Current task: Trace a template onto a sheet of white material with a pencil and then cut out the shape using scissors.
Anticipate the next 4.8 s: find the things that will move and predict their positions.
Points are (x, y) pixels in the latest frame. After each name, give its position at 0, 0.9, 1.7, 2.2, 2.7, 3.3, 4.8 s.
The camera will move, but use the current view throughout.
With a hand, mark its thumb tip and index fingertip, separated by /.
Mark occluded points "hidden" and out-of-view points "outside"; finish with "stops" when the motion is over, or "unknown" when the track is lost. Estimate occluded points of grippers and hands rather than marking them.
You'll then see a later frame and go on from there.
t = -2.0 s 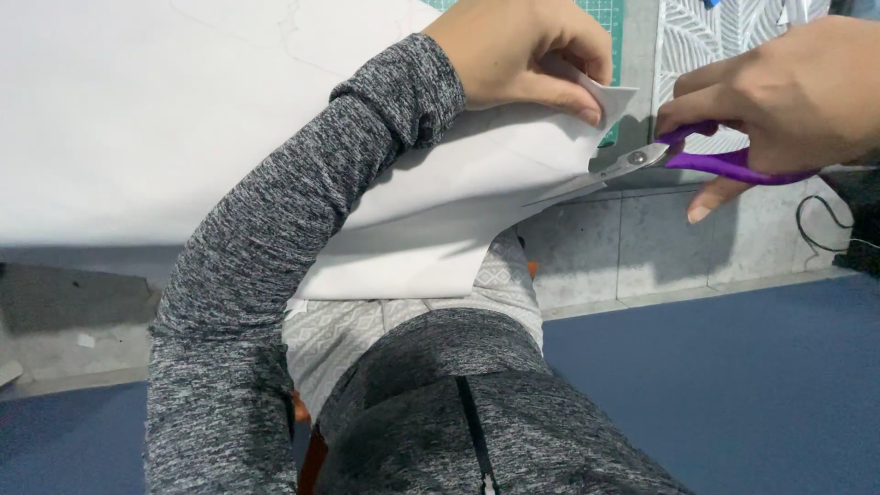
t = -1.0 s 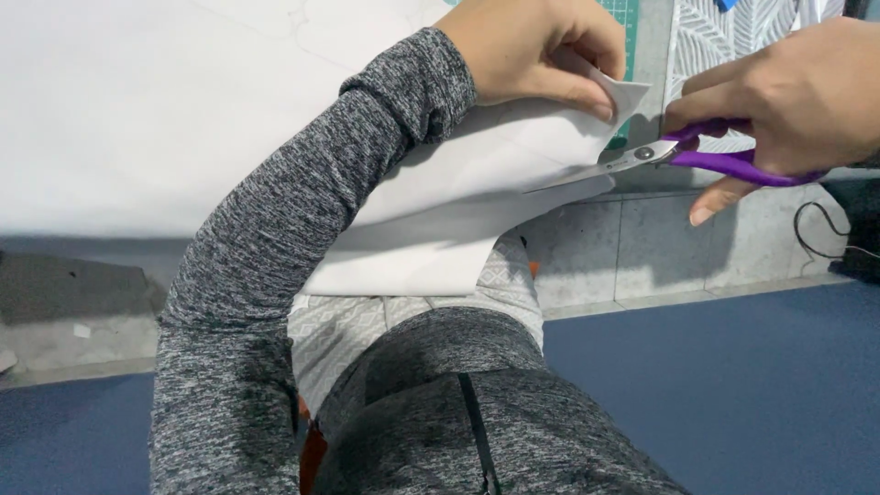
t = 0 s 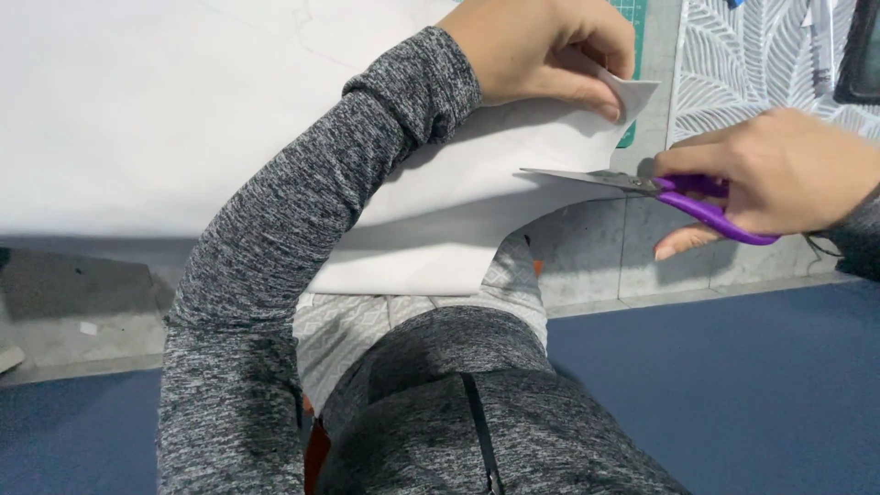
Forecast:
purple-handled scissors: (655, 188) (641, 207) (634, 203) (629, 200) (616, 189) (612, 197) (586, 195)
white sheet with leopard-print side: (272, 117) (267, 123) (273, 123) (273, 123) (273, 124) (333, 170) (240, 103)
left hand: (614, 114)/(612, 83) (611, 115)/(618, 80) (618, 120)/(618, 85) (616, 116)/(623, 84) (620, 119)/(624, 83) (550, 95)/(545, 62) (568, 103)/(566, 78)
right hand: (672, 258)/(666, 188) (642, 280)/(656, 217) (633, 275)/(645, 208) (627, 271)/(642, 205) (614, 263)/(633, 192) (615, 268)/(642, 199) (597, 254)/(660, 196)

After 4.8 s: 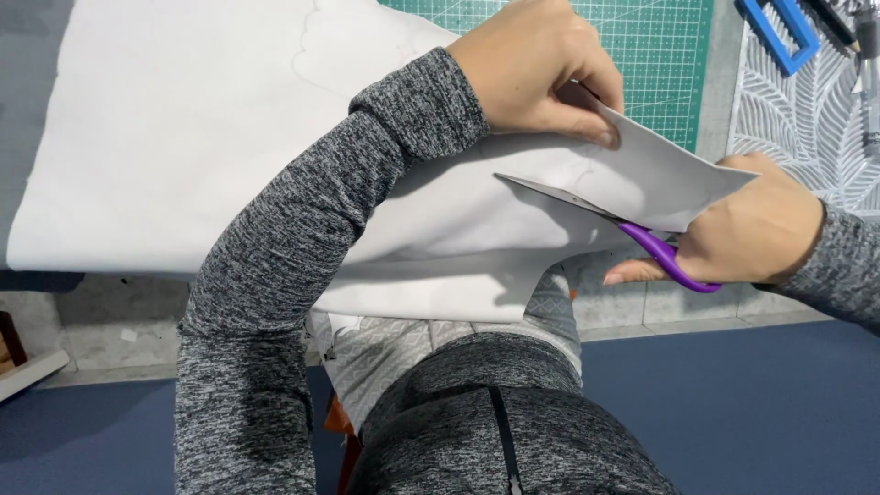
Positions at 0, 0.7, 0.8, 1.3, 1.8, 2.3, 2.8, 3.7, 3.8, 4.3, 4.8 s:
purple-handled scissors: (622, 223) (608, 217) (612, 218) (596, 208) (601, 218) (579, 208) (569, 195) (558, 181) (548, 175) (593, 188) (579, 199)
white sheet with leopard-print side: (303, 131) (304, 137) (304, 137) (306, 137) (388, 183) (388, 185) (388, 184) (390, 188) (391, 188) (366, 174) (382, 182)
left hand: (610, 137)/(608, 114) (616, 139)/(618, 113) (613, 137)/(619, 115) (613, 133)/(617, 116) (553, 113)/(548, 79) (561, 108)/(559, 68) (562, 102)/(562, 62) (576, 106)/(575, 65) (575, 107)/(575, 68) (499, 82)/(501, 36) (523, 79)/(518, 43)
right hand: (631, 281)/(697, 227) (609, 275)/(624, 200) (612, 279)/(631, 207) (607, 275)/(616, 192) (590, 284)/(613, 210) (563, 273)/(599, 217) (555, 263)/(592, 210) (557, 255)/(596, 194) (543, 253)/(589, 189) (585, 253)/(619, 204) (566, 267)/(609, 214)

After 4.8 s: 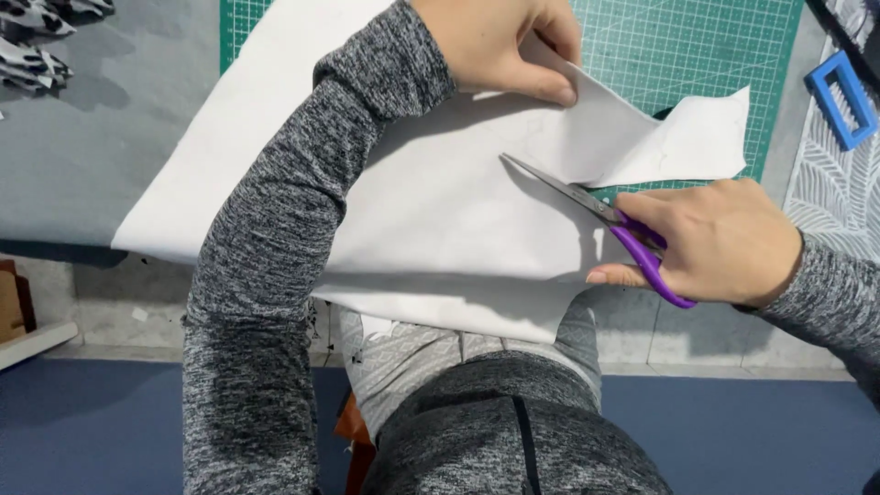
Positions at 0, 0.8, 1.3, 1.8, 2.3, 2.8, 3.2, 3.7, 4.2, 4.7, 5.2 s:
purple-handled scissors: (613, 220) (615, 204) (607, 194) (596, 187) (580, 179) (574, 178) (574, 169) (556, 159) (542, 151) (739, 232) (693, 58)
left hand: (571, 98)/(568, 63) (585, 92)/(578, 57) (589, 88)/(583, 54) (594, 88)/(590, 54) (597, 91)/(596, 53) (591, 64)/(584, 44) (604, 57)/(597, 36) (607, 57)/(601, 38) (604, 53)/(602, 33) (615, 70)/(607, 50) (618, 57)/(624, 7)
right hand: (595, 286)/(642, 238) (598, 270)/(643, 225) (594, 265)/(644, 215) (584, 259)/(625, 204) (560, 250)/(623, 202) (552, 247)/(601, 198) (554, 237)/(606, 187) (542, 228)/(597, 180) (520, 214)/(593, 179) (728, 291)/(756, 248) (620, 150)/(665, 133)

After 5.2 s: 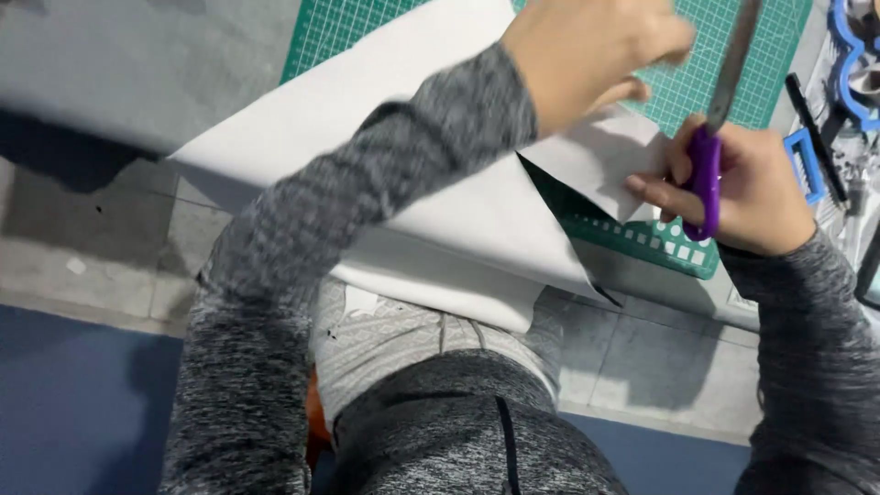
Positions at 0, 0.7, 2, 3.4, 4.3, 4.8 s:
purple-handled scissors: (714, 127) (600, 277) (516, 137) (555, 356) (528, 298) (527, 298)
white sheet with leopard-print side: (447, 199) (426, 168) (397, 219) (484, 182) (474, 174) (472, 169)
left hand: (659, 114)/(672, 73) (516, 236)/(519, 223) (502, 268)/(499, 247) (521, 250)/(517, 219) (519, 238)/(512, 212) (518, 234)/(509, 208)
right hand: (638, 195)/(680, 187) (549, 322)/(576, 323) (513, 169)/(527, 150) (530, 381)/(544, 360) (494, 322)/(505, 310) (494, 321)/(507, 317)

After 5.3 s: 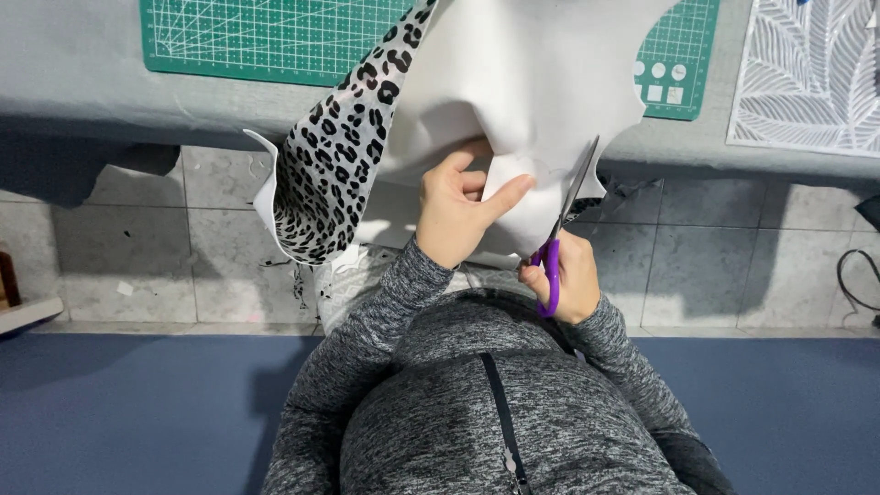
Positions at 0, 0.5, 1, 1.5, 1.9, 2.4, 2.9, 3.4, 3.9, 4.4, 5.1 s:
purple-handled scissors: (554, 238) (570, 241) (585, 231) (620, 237) (636, 225) (639, 216) (625, 213) (622, 214) stops
white sheet with leopard-print side: (461, 113) (463, 116) (466, 120) (466, 128) (461, 132) (453, 126) (454, 125) (453, 123) (457, 124) (450, 128) (455, 131)
left hand: (525, 184)/(503, 169) (527, 186)/(496, 187) (528, 191)/(501, 189) (528, 200)/(513, 182) (524, 203)/(510, 171) (520, 202)/(505, 186) (522, 208)/(505, 207) (522, 209)/(507, 180) (520, 212)/(496, 164) (516, 211)/(498, 160) (525, 208)/(509, 161)
right hand: (524, 272)/(526, 246) (542, 275)/(552, 270) (564, 276)/(582, 259) (610, 290)/(641, 264) (634, 282)/(665, 250) (642, 282)/(676, 243) (632, 276)/(663, 241) (628, 279)/(655, 242) (620, 279)/(646, 241) (628, 275)/(661, 238) (627, 276)/(664, 247)

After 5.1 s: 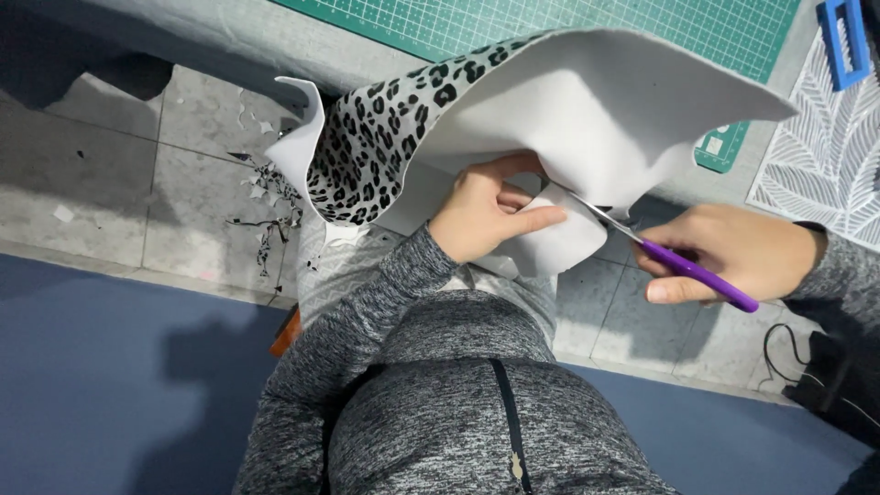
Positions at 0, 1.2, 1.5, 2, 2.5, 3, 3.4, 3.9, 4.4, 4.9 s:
purple-handled scissors: (641, 243) (636, 234) (625, 230) (628, 229) (639, 231) (628, 227) (616, 219) (627, 221) (614, 211) (622, 213)
white sheet with leopard-print side: (502, 127) (499, 126) (496, 127) (493, 134) (497, 142) (500, 121) (496, 114) (496, 120) (492, 106) (496, 108)
left hand: (558, 217)/(544, 168) (551, 219)/(542, 162) (552, 223)/(546, 168) (545, 230)/(542, 178) (537, 234)/(535, 166) (532, 237)/(545, 163) (529, 232)/(547, 162) (526, 232)/(541, 161) (528, 225)/(550, 159) (526, 223)/(549, 152)
right hand: (642, 301)/(676, 280) (632, 294)/(668, 266) (627, 289)/(659, 265) (628, 289)/(664, 262) (647, 295)/(685, 264) (640, 293)/(670, 257) (633, 284)/(660, 247) (638, 287)/(670, 252) (630, 278)/(656, 241) (629, 277)/(662, 242)

